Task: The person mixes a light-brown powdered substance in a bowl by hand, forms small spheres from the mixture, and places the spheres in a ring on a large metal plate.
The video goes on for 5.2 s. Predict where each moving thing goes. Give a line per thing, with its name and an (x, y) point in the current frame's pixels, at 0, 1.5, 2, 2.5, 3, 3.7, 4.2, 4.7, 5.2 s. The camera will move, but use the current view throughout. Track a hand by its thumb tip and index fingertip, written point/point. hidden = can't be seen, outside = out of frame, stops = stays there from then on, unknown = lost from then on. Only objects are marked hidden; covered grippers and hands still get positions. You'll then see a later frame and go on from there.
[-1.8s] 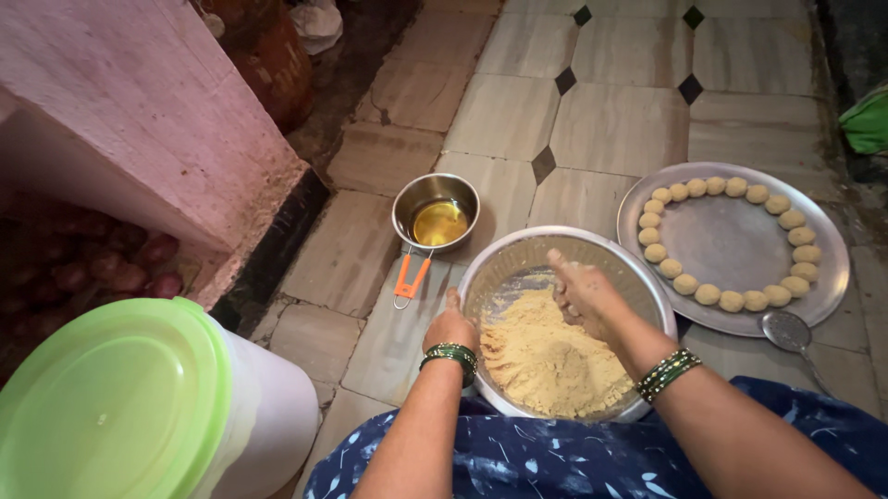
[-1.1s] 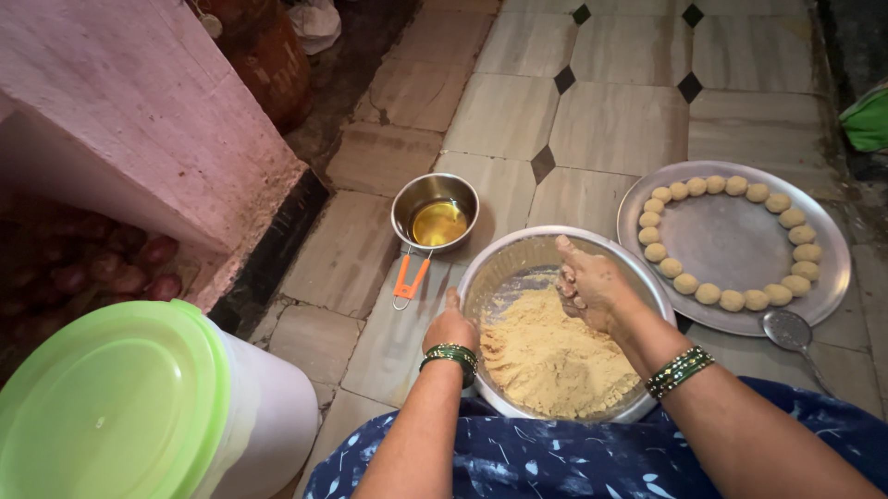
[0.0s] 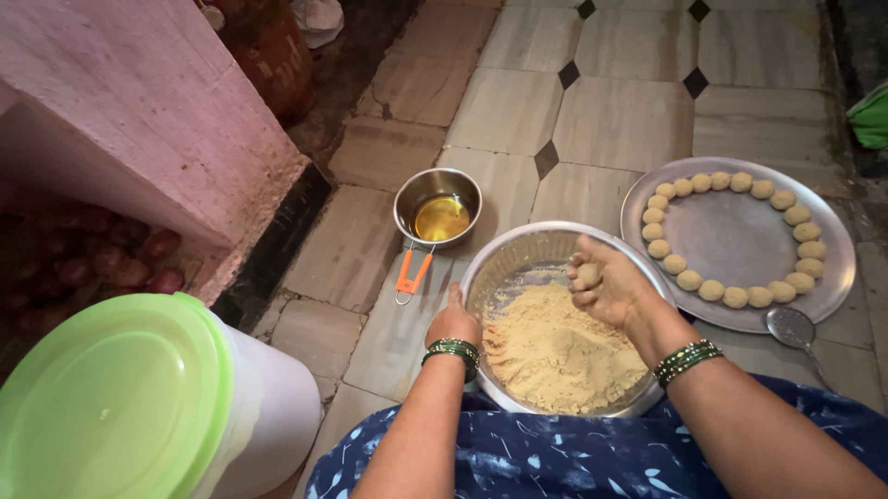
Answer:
small light-brown dough ball: (588, 274) (568, 297) (583, 281) (552, 302) (579, 290) (566, 281) (586, 282) (561, 273) (589, 278)
left hand: (473, 318)/(455, 282) (470, 315)/(454, 281) (472, 315)/(457, 288) (490, 293)/(478, 261) (474, 297)/(459, 281) (464, 298)/(457, 310) (459, 299)/(454, 316) (463, 299)/(454, 310) (474, 299)/(453, 285)
right hand: (584, 239)/(581, 261) (544, 272)/(555, 295) (573, 231)/(577, 263) (543, 282)/(536, 297) (565, 239)/(577, 278) (562, 274)/(550, 268) (585, 230)/(591, 265) (565, 256)/(553, 263) (579, 231)/(588, 266)

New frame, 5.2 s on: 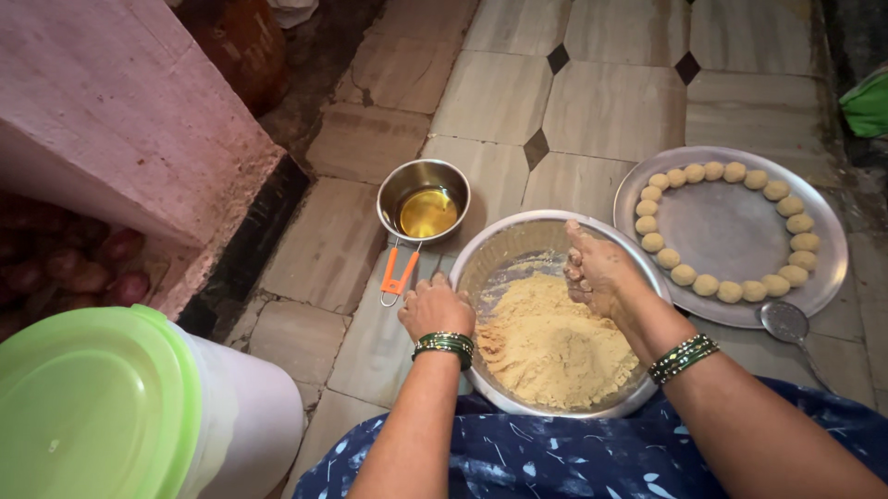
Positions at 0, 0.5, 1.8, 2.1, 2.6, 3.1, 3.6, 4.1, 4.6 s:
small light-brown dough ball: (583, 272) (583, 257) (576, 275) (576, 253) (575, 276) (566, 270) (561, 284) (572, 273) (553, 262)
left hand: (464, 295)/(442, 280) (463, 295)/(445, 290) (451, 303)/(451, 300) stops
right hand: (571, 223)/(581, 260) (580, 223)/(567, 249) (568, 224)/(573, 258) (575, 222)/(559, 245) (567, 225)/(574, 262) (566, 224)/(557, 258) (540, 253)/(546, 274) (560, 223)/(568, 256) (546, 272)/(541, 246)

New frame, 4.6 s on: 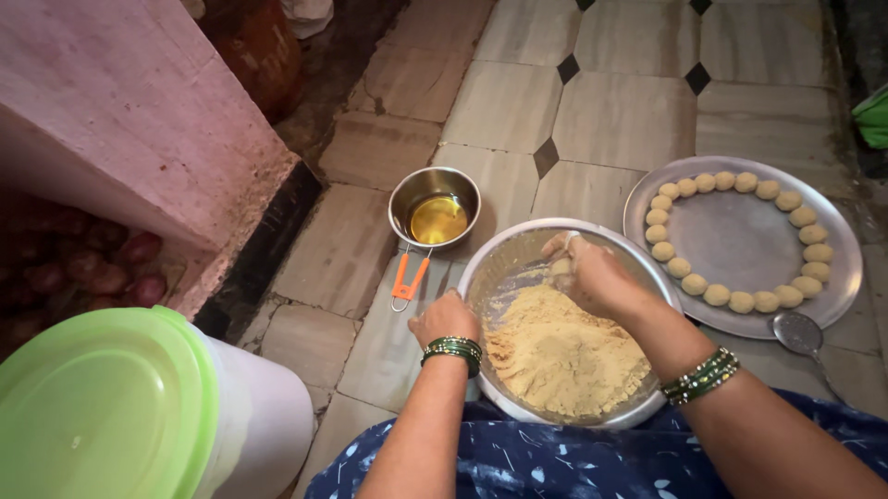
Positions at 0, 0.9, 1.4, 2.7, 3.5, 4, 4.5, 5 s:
small light-brown dough ball: (562, 269) (582, 274) (558, 289) (751, 205) (751, 199) stops
left hand: (459, 306)/(460, 304) (459, 305)/(459, 303) (461, 299)/(461, 299) (445, 300)/(435, 284) (448, 300)/(438, 281) (449, 300)/(439, 282) (453, 296)/(442, 281) (463, 297)/(458, 286)
right hand: (555, 278)/(550, 253) (572, 220)/(580, 258) (537, 300)/(541, 297) (744, 208)/(768, 202) (742, 201)/(771, 195) (748, 205)/(773, 196) (757, 178)/(762, 179) (493, 341)/(485, 330)

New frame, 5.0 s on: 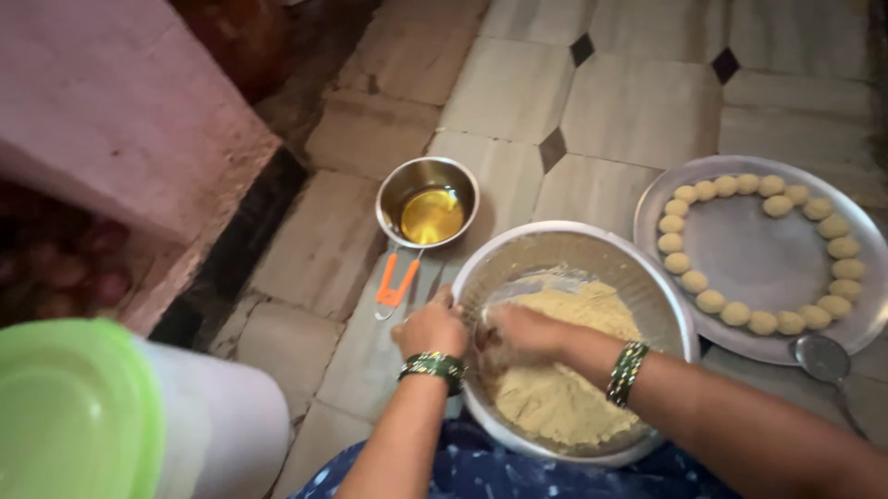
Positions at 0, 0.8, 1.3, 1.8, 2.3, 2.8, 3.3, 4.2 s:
right hand: (488, 358)/(480, 345) (587, 301)/(587, 301) (590, 287)/(574, 296) (587, 283)/(578, 296) (558, 308)/(567, 302) (500, 380)/(508, 365) (561, 298)/(557, 306) (570, 298)/(569, 292)

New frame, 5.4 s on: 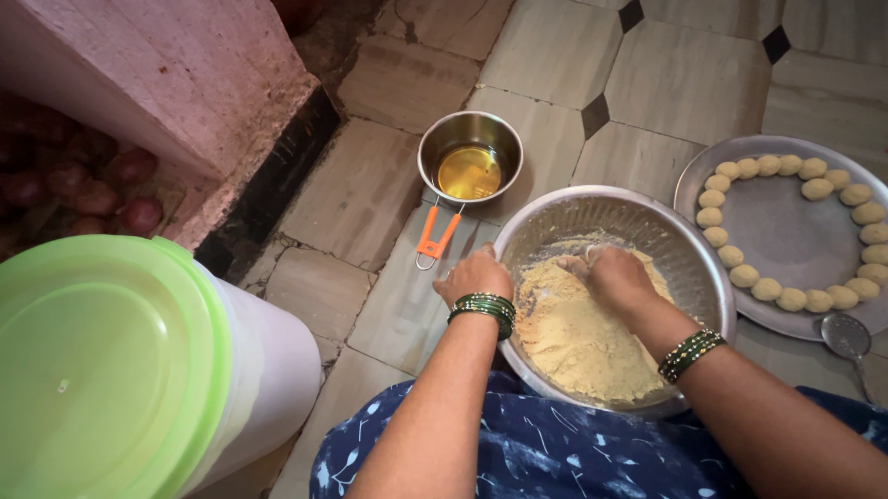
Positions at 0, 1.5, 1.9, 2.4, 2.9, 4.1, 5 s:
right hand: (561, 262)/(585, 277) (630, 298)/(629, 292) (615, 267)/(623, 266) (600, 268)/(625, 270) (615, 271)/(604, 268) (605, 255)/(606, 265) (584, 265)/(580, 275)

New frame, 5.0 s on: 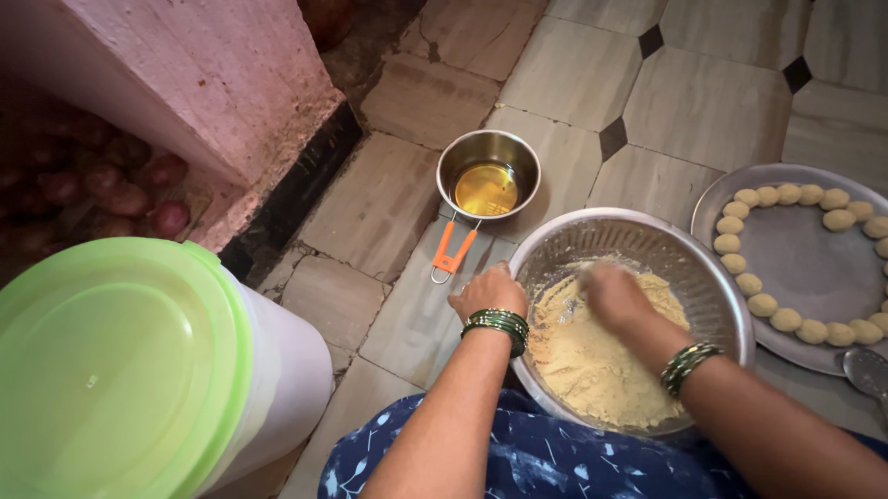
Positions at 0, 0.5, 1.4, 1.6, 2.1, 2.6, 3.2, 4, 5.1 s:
left hand: (506, 283)/(509, 276) (502, 280)/(510, 276) (501, 281)/(511, 276) (502, 281)/(510, 276) (502, 279)/(511, 276) (504, 282)/(510, 277) (502, 284)/(509, 278) (504, 294)/(508, 285) (498, 304)/(491, 308)
right hand: (593, 284)/(588, 293) (619, 280)/(616, 270) (590, 304)/(631, 282) (581, 311)/(601, 281) (613, 280)/(622, 286) (613, 280)/(631, 303) (639, 261)/(624, 271) (581, 293)/(588, 281) (623, 279)/(629, 273)

